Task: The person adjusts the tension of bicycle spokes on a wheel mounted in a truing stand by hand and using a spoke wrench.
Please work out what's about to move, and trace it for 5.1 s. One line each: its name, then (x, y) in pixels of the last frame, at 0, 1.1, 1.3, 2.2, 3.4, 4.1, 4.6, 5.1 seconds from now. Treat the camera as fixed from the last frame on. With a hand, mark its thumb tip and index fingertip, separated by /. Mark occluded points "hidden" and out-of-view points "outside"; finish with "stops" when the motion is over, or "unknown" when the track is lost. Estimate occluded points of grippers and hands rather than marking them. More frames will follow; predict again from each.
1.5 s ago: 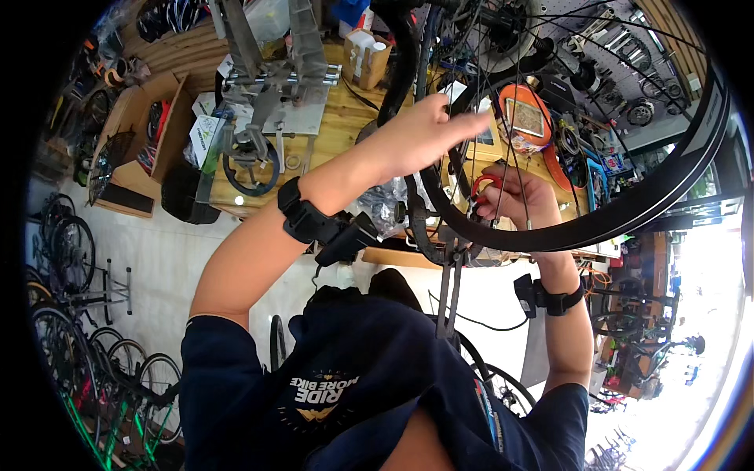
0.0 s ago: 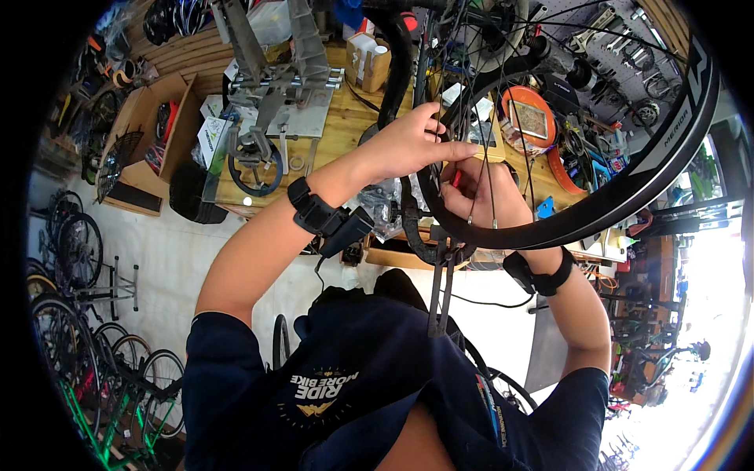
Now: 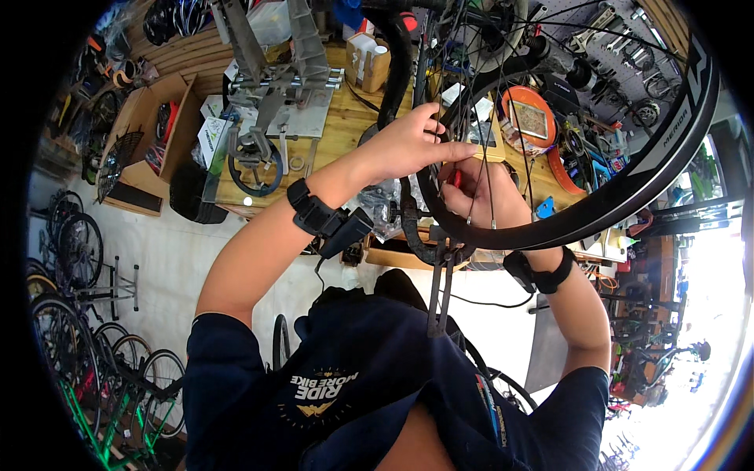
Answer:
red spoke wrench: (455, 180) (444, 179) (439, 184) (454, 198) (461, 194) (467, 201) (473, 193) (442, 183)
black spoked bicycle wheel: (554, 106) (409, 86) (394, 77) (365, 64) (397, 83) (391, 81) (396, 87) (393, 87)
left hand: (470, 152)/(440, 110) (473, 175)/(433, 187) (460, 178)/(434, 178) (473, 191)/(453, 180) (450, 137)/(423, 109) (455, 144)/(442, 122) (452, 138)/(441, 126) (438, 100)/(434, 107)
right hand: (445, 188)/(448, 180) (466, 171)/(454, 161) (447, 160)/(441, 143) (425, 164)/(419, 162) (468, 196)/(466, 191) (476, 203)/(478, 192) (484, 193)/(477, 186) (454, 183)/(453, 174)

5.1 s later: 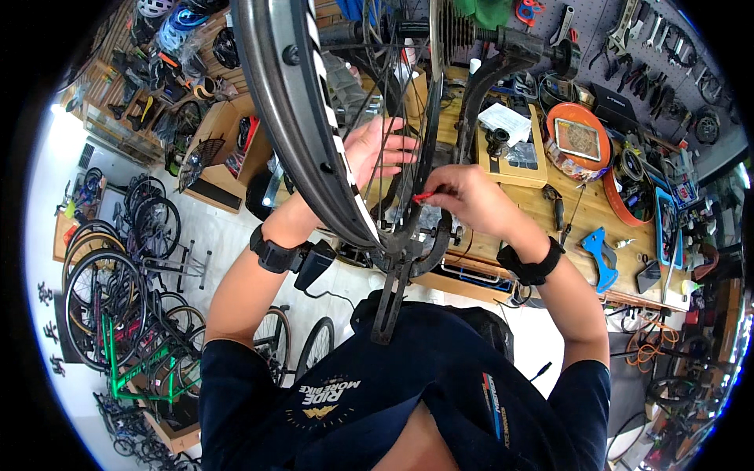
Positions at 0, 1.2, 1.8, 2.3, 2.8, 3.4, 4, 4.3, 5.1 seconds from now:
red spoke wrench: (422, 198) (409, 190) (404, 195) (399, 194) (406, 199) (399, 195) (403, 189) (401, 188) (407, 189)
black spoked bicycle wheel: (348, 112) (349, 112) (355, 103) (351, 96) (344, 101) (347, 105) (364, 106) (358, 105) (352, 110)
left hand: (380, 118)/(405, 124) (411, 167)/(409, 131) (412, 169)/(410, 131) (411, 171)/(408, 131) (413, 191)/(396, 200) (415, 200)/(418, 193) (428, 198)/(404, 192) (423, 198)/(402, 194) (418, 198)/(400, 198)
right hand: (435, 198)/(434, 189) (398, 193)/(405, 191) (394, 208)/(409, 194) (393, 206)/(403, 197) (407, 210)/(415, 200) (410, 150)/(413, 157) (415, 150)/(419, 156) (414, 150)/(419, 158) (422, 165)/(425, 167)

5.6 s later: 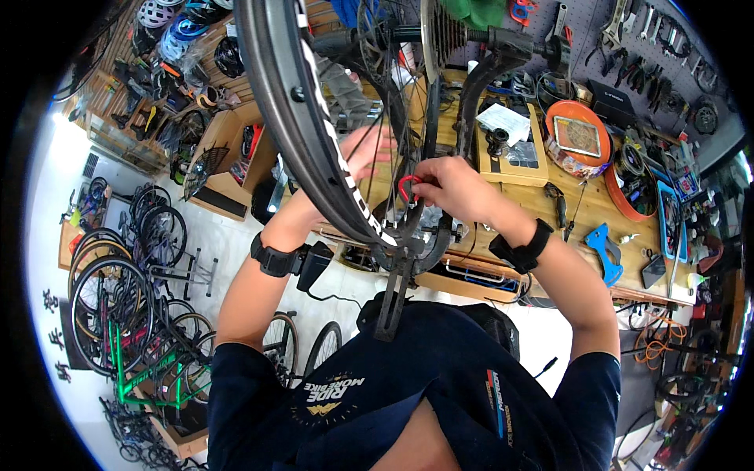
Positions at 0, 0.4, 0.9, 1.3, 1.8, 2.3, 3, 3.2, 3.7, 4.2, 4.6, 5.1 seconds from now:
red spoke wrench: (408, 187) (418, 192) (438, 154) (417, 197) (414, 196) (400, 195) (406, 203) (398, 194) (399, 198) (399, 199) (402, 189) (387, 192)
left hand: (375, 141)/(392, 135) (410, 177)/(414, 140) (410, 185)/(403, 131) (396, 156)/(414, 155) (403, 163)/(416, 156) (402, 163)/(417, 150) (423, 191)/(394, 206) (416, 190)/(401, 200) (391, 196)/(422, 180) (414, 197)/(405, 193) (427, 194)/(402, 185) (404, 182)/(416, 181)
right hand: (418, 188)/(418, 189) (415, 188)/(416, 188) (442, 151)/(440, 150) (416, 193)/(408, 186) (407, 191)/(399, 186) (392, 207)/(399, 200) (428, 176)/(431, 175) (418, 151)/(425, 157) (408, 157)/(413, 159) (409, 156)/(414, 158) (413, 157)/(418, 158) (409, 158)/(407, 162)

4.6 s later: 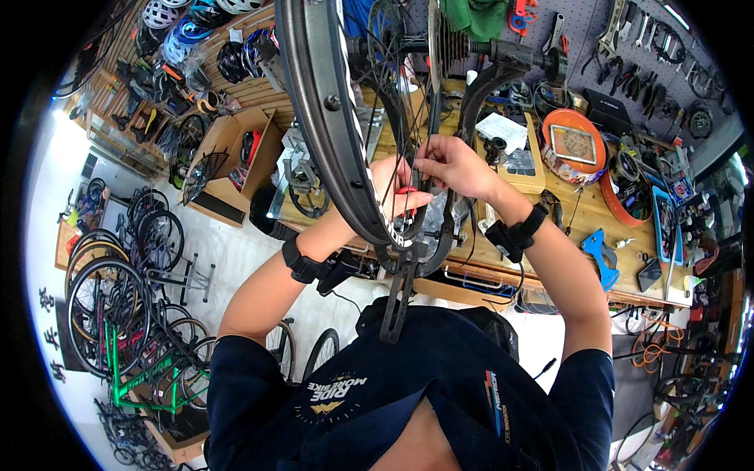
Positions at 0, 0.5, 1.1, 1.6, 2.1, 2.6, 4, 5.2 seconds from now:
red spoke wrench: (405, 194) (395, 195) (409, 203) (407, 199) (409, 209) (406, 201) (415, 203) (411, 196)
left hand: (430, 200)/(406, 190) (411, 186)/(422, 186) (410, 198)/(422, 195) (410, 199)/(414, 196) (385, 171)/(393, 161) (397, 154)/(394, 135) (399, 165)/(405, 147) (407, 180)/(413, 170)
right hand: (416, 164)/(420, 165) (414, 164)/(411, 168) (421, 167)/(426, 170) (417, 189)/(426, 192) (404, 200)/(408, 207) (411, 202)/(394, 197) (415, 199)/(411, 197) (400, 210)/(408, 192)

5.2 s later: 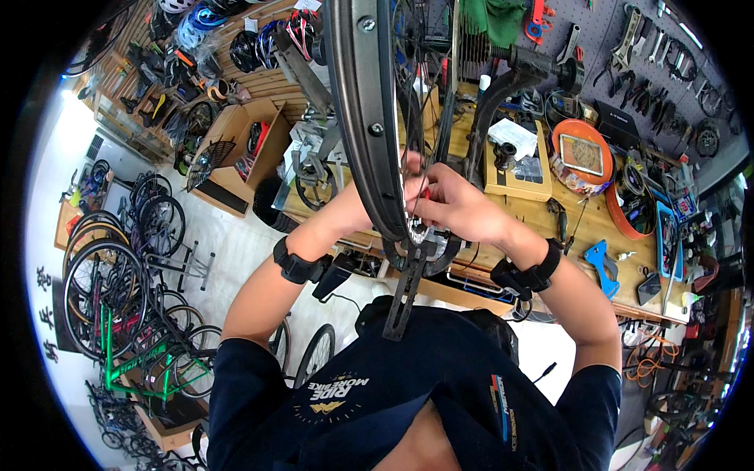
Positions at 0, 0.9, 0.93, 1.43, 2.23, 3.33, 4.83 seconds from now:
red spoke wrench: (422, 194) (410, 199) (410, 199) (412, 193) (432, 195) (438, 198) (542, 181)
black spoked bicycle wheel: (389, 112) (379, 112) (380, 113) (383, 112) (509, 96) (433, 110) (473, 96)
left hand: (420, 178)/(425, 169) (406, 184)/(433, 179) (400, 181)/(433, 177) (435, 196)/(421, 187) (439, 197)/(449, 193) (421, 170)/(438, 178) (442, 193)/(442, 187)
right hand: (411, 207)/(418, 190) (433, 155)/(437, 169) (433, 156)/(437, 169) (435, 153)/(445, 169) (451, 155)/(452, 163) (439, 161)/(440, 174) (543, 176)/(540, 160)

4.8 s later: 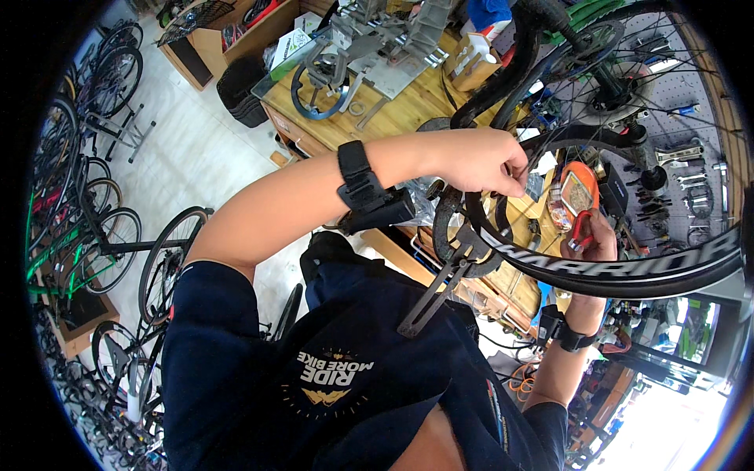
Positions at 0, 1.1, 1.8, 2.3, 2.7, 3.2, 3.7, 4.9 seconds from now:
red spoke wrench: (581, 231) (534, 221) (522, 224) (512, 223) (524, 210) (508, 208) (501, 204) (507, 207)
black spoked bicycle wheel: (607, 147) (604, 170) (623, 192) (634, 180) (637, 177) (630, 171) (630, 175) (478, 53)
left hand: (520, 200)/(513, 188) (521, 207)/(532, 159) (511, 201)/(521, 164) (511, 203)/(523, 169) (514, 202)/(524, 169) (516, 196)/(524, 169) (516, 190)/(506, 166) (523, 193)/(520, 198)
right hand: (587, 230)/(587, 213) (551, 216)/(547, 221) (526, 214)/(527, 216) (527, 215)/(520, 212) (518, 200)/(521, 201) (508, 199)/(510, 202) (507, 201)/(503, 195) (515, 158)/(501, 144)

